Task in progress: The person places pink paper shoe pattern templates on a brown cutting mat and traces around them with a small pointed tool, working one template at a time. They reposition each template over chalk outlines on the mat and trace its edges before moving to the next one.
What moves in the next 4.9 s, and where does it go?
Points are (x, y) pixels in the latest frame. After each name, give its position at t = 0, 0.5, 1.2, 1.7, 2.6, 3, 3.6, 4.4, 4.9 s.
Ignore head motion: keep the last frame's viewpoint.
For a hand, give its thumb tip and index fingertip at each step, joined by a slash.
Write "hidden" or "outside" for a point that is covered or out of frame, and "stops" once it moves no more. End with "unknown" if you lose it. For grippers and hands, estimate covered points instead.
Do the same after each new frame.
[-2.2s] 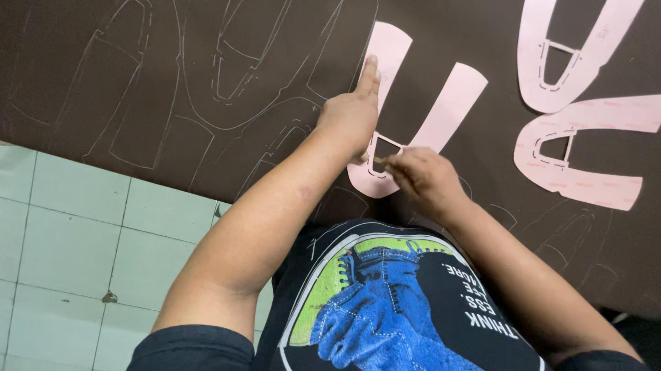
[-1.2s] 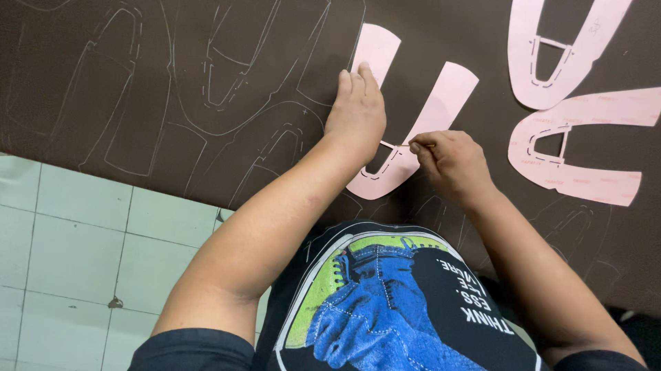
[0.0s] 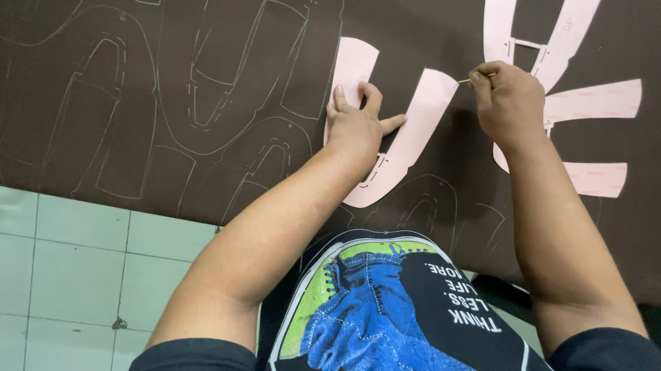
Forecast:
pink U-shaped shoe template: (384, 154) (383, 152) (375, 145) (369, 144) (380, 149) (376, 149) (372, 149) stops
thin pointed tracing tool: (466, 80) (426, 148) (390, 148) (363, 147) (367, 168) (361, 178) (369, 185) (388, 174) (392, 161)
left hand: (356, 167)/(404, 115) (357, 146)/(403, 113) (344, 141)/(369, 92) (348, 129)/(375, 97) (347, 150)/(373, 97) (342, 157)/(369, 97) (339, 168)/(361, 96) stops
right hand: (472, 71)/(474, 74) (430, 151)/(434, 148) (347, 192)/(348, 185) (368, 150)/(370, 147) (373, 173)/(374, 168) (368, 188)/(368, 183) (375, 194)/(376, 189) (387, 180)/(391, 177) (398, 167)/(400, 164)

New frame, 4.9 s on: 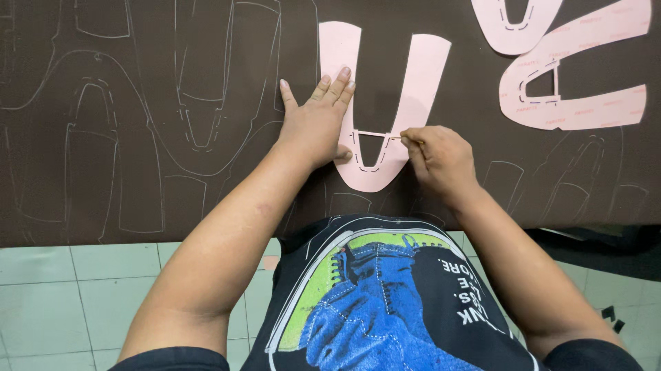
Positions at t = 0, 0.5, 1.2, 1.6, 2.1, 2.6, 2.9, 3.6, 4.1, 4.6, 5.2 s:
pink U-shaped shoe template: (373, 134) (370, 134) (365, 134) (371, 135) (365, 137) (405, 40) (417, 25) (425, 33) stops
thin pointed tracing tool: (398, 138) (401, 141) (362, 136) (400, 110) (436, 94) (471, 79) (491, 70) (487, 92) stops
pink U-shaped shoe template: (515, 5) (515, 5) (515, 5) (515, 5) outside outside stops
right hand: (404, 143)/(406, 140) (409, 147)/(410, 142) (375, 143)/(372, 135) (411, 109)/(403, 104) (503, 18)/(508, 1) (505, 60)/(470, 78) (464, 77)/(470, 71) (462, 97)/(472, 92) (466, 94)/(473, 89) stops

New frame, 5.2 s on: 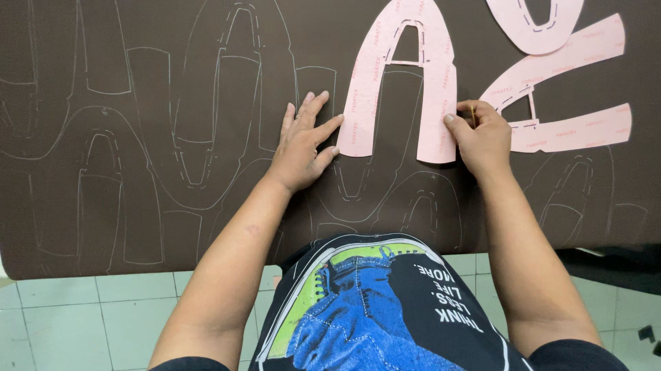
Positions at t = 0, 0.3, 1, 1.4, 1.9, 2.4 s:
left hand: (336, 153)/(343, 119) (334, 151)/(342, 120) (330, 142)/(343, 119) (334, 145)/(342, 119) (338, 143)/(350, 118) (369, 143)/(364, 120)
right hand: (449, 117)/(458, 109) (451, 118)/(457, 110) (450, 118)/(458, 110) (448, 118)/(458, 111) (448, 119)/(459, 110) (433, 98)/(431, 90)

